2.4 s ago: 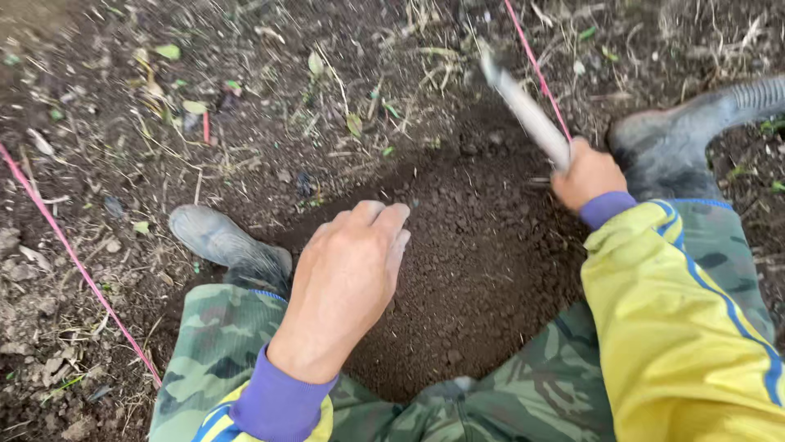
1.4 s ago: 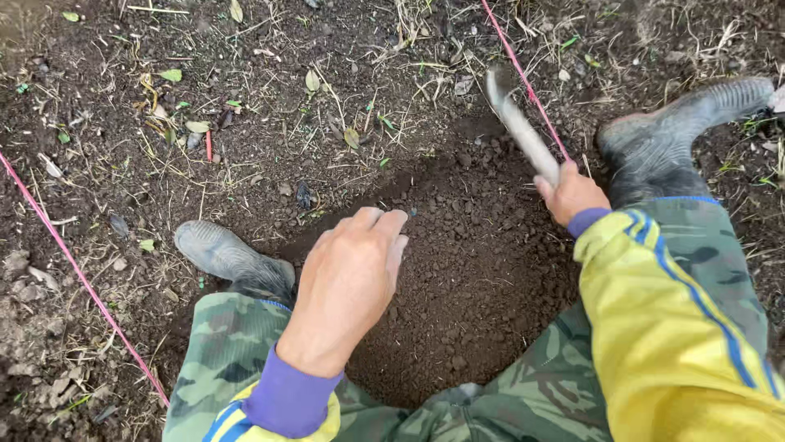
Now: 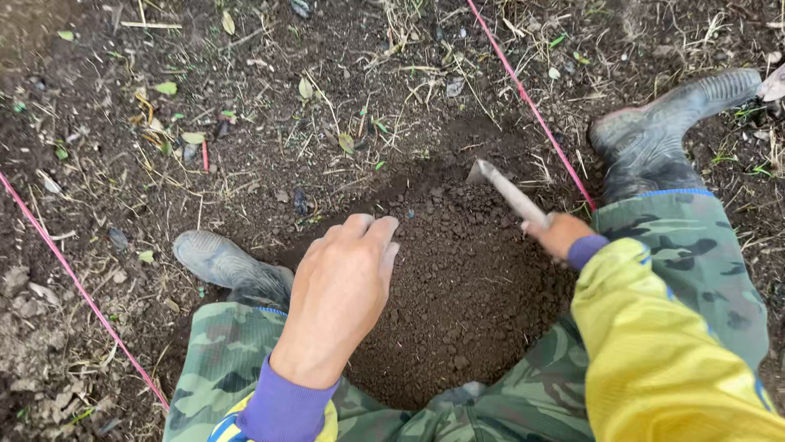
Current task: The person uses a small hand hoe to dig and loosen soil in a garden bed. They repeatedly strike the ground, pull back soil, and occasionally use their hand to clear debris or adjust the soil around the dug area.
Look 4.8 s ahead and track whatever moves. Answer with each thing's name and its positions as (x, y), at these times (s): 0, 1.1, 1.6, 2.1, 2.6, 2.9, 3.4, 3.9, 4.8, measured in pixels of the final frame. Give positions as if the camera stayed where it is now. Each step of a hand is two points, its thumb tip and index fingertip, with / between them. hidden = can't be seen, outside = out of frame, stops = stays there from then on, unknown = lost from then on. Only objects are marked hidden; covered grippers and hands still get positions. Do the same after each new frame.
small hand hoe with wooden handle: (512, 196) (535, 172) (483, 198) (525, 181) (500, 203) (470, 244) (475, 258) (462, 241) (443, 289)
left hand: (390, 251)/(388, 225) (392, 261)/(390, 235) (386, 264)/(383, 238) (387, 276)/(382, 257) (381, 273)/(378, 253) (375, 278)/(373, 253) (380, 284)/(376, 262) (368, 279)/(364, 257) (357, 269)/(354, 247)
right hand: (508, 217)/(529, 232) (537, 218)/(559, 229) (487, 248)/(497, 263) (525, 251)/(550, 252) (504, 259)/(520, 263) (470, 286)/(495, 287) (488, 312)/(515, 310) (480, 325)/(498, 326) (479, 339)/(503, 327)

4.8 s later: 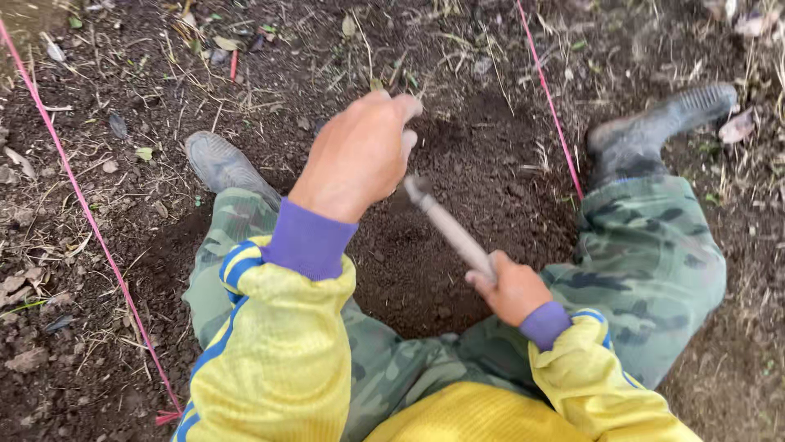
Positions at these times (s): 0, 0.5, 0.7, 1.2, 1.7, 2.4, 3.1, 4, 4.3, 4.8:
small hand hoe with wooden handle: (446, 227) (439, 223) (437, 216) (559, 157) (515, 178) (539, 177) (542, 216) (532, 145) (521, 159) (556, 139)
left hand: (409, 144)/(409, 125) (409, 128)/(405, 101) (411, 169)/(405, 141) (391, 166)/(386, 140) (410, 157)/(406, 128) (409, 164)/(405, 136) stops
right hand: (472, 276)/(494, 270) (438, 245)/(449, 246) (435, 254)/(447, 252) (530, 216)/(542, 217) (509, 218)/(527, 215) (530, 218)/(554, 221) (547, 242)/(570, 237) (512, 187)/(528, 190) (506, 201)/(523, 201) (528, 181)/(539, 189)

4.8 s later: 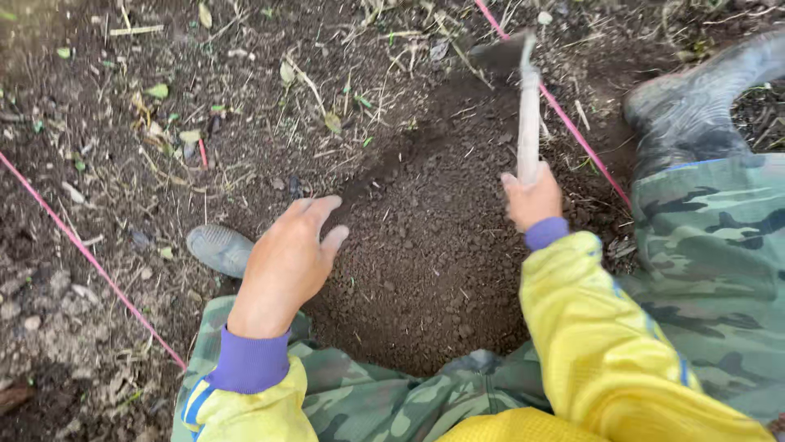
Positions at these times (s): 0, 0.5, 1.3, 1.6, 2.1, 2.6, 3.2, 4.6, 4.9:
small hand hoe with wooden handle: (529, 113) (527, 122) (512, 125) (514, 109) (493, 130) (462, 175) (445, 182) (501, 202) (500, 199)
small dirt-covered stone: hidden hidden hidden hidden hidden hidden hidden (419, 177) (396, 152)
left hand: (342, 231)/(335, 199) (345, 230)/(338, 199) (345, 230)/(339, 198) (348, 228)/(343, 197) (349, 228)/(344, 198) (352, 230)/(347, 197) (355, 236)/(349, 205) (352, 249)/(343, 217) (362, 261)/(352, 224)
right hand: (508, 171)/(528, 173) (497, 169)/(521, 156) (488, 170)/(509, 154) (483, 169)/(500, 157) (481, 181)/(502, 169) (465, 211)/(480, 199) (432, 219)/(456, 212) (456, 242)/(487, 246) (422, 178)/(429, 171)

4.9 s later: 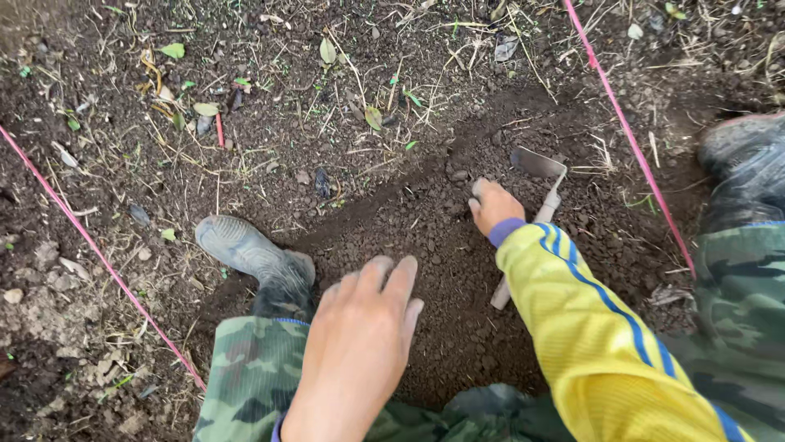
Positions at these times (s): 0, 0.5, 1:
small dirt-covered stone: (476, 188) (487, 205) hidden
left hand: (417, 309)/(408, 263) (420, 298)/(412, 257) (411, 283)/(402, 245)
right hand: (465, 191)/(472, 183) (471, 206)/(471, 188) outside

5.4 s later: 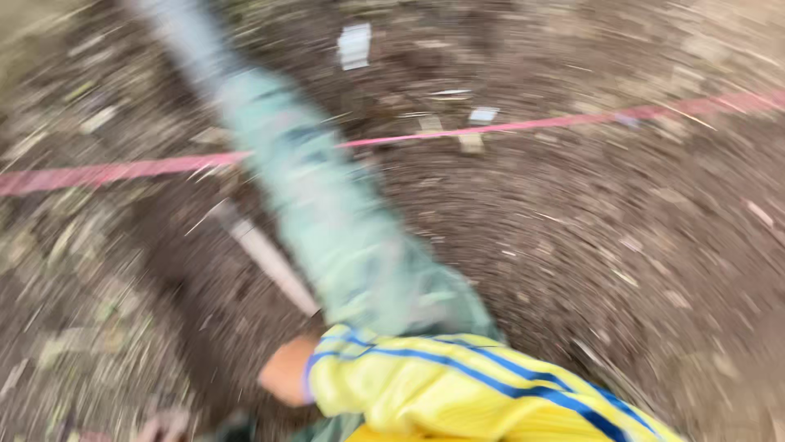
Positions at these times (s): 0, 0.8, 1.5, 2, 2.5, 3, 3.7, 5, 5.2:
small hand hoe with wooden handle: (260, 252) (198, 276) (159, 260) (181, 247) (164, 252) (190, 255) (213, 251) (253, 240) (253, 240)
left hand: (179, 408)/(168, 400) outside outside outside outside outside outside unknown
right hand: (285, 385)/(286, 381) (206, 303)/(215, 296) (174, 275)/(162, 256) (209, 270)/(207, 254) (201, 296)/(203, 276) (214, 288)/(213, 264) (250, 279)/(246, 261) (241, 168)/(215, 139) (454, 238)/(438, 221)

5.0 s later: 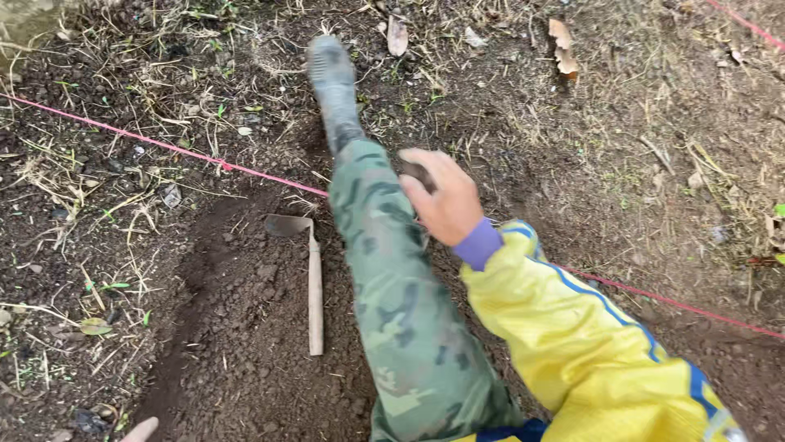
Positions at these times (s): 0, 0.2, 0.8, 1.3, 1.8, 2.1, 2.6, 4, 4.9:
small hand hoe with wooden handle: (314, 276) (314, 276) (314, 276) (300, 274) (267, 242) (263, 210) (243, 239) (238, 237) (244, 206)
right hand: (414, 200)/(413, 178) (504, 310)/(494, 294) (503, 248)/(507, 247) (273, 317)/(306, 294) (253, 283)/(267, 264) (248, 253)/(268, 231) (262, 276)/(266, 248) (266, 259)/(270, 236) (260, 250)/(270, 229)

